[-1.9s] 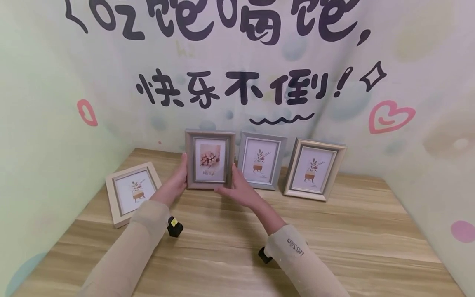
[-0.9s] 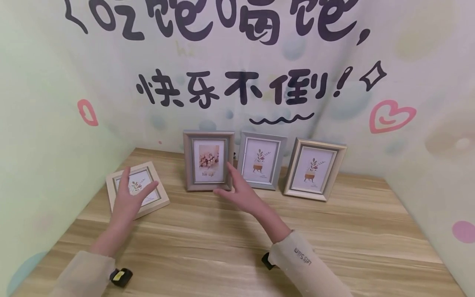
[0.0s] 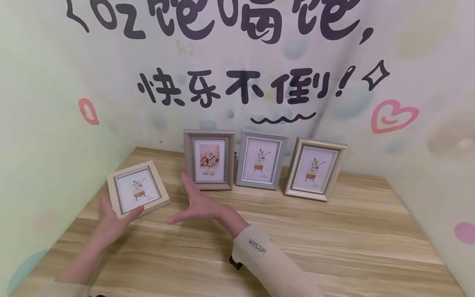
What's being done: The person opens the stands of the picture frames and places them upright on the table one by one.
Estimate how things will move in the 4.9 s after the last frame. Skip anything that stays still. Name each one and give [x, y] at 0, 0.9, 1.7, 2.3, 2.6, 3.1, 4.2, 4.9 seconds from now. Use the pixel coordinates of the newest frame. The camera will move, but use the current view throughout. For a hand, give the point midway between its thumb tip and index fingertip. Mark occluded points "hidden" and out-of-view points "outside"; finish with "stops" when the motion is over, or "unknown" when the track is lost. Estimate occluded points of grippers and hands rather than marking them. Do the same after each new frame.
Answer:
light wood picture frame with plant print: [138, 191] [138, 191] [140, 190] [143, 188] [139, 179] [142, 164] [206, 169] [224, 179]
left hand: [121, 199] [116, 212] [111, 209] [118, 208] [117, 201] [121, 191] [179, 200] [199, 198]
right hand: [175, 193] [170, 199] [165, 197] [168, 195] [169, 191] [179, 183] [232, 184] [249, 191]

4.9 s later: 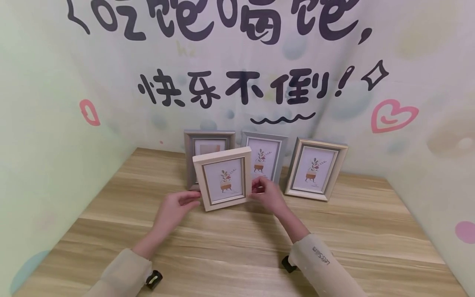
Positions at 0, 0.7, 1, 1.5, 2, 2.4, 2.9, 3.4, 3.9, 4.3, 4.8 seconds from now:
light wood picture frame with plant print: [224, 179] [231, 184] [231, 183] [231, 183] [231, 184] [231, 184] [233, 186] [234, 188] [236, 188] [236, 189] [240, 191]
left hand: [199, 199] [206, 194] [207, 194] [206, 194] [207, 194] [207, 195] [206, 199] [201, 195] [202, 194] [204, 193] [212, 198]
right hand: [249, 191] [252, 197] [252, 190] [248, 168] [218, 174] [216, 174] [218, 178] [219, 180] [223, 181] [223, 182] [235, 186]

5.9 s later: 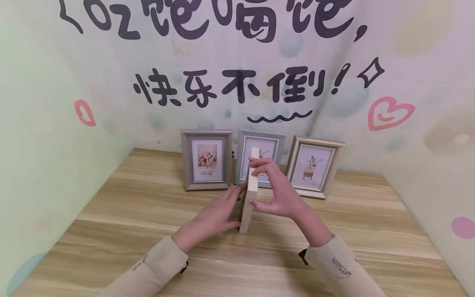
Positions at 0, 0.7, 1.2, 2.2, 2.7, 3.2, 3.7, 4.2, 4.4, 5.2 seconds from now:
light wood picture frame with plant print: [249, 190] [249, 191] [249, 190] [249, 189] [246, 189] [241, 190] [265, 184] [289, 184] [304, 181] [405, 161]
left hand: [243, 204] [232, 198] [231, 196] [229, 196] [225, 194] [220, 197] [221, 198] stops
right hand: [251, 187] [250, 186] [249, 187] [251, 177] [248, 177] [248, 178] [274, 175] [304, 181] [319, 181] [419, 176]

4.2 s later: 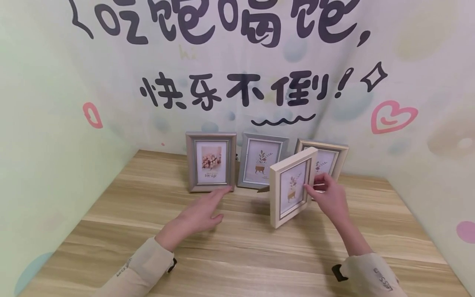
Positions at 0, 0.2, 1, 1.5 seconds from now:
light wood picture frame with plant print: [292, 186] [308, 184] [408, 165] hidden
right hand: [308, 184] [322, 183] [423, 179] unknown

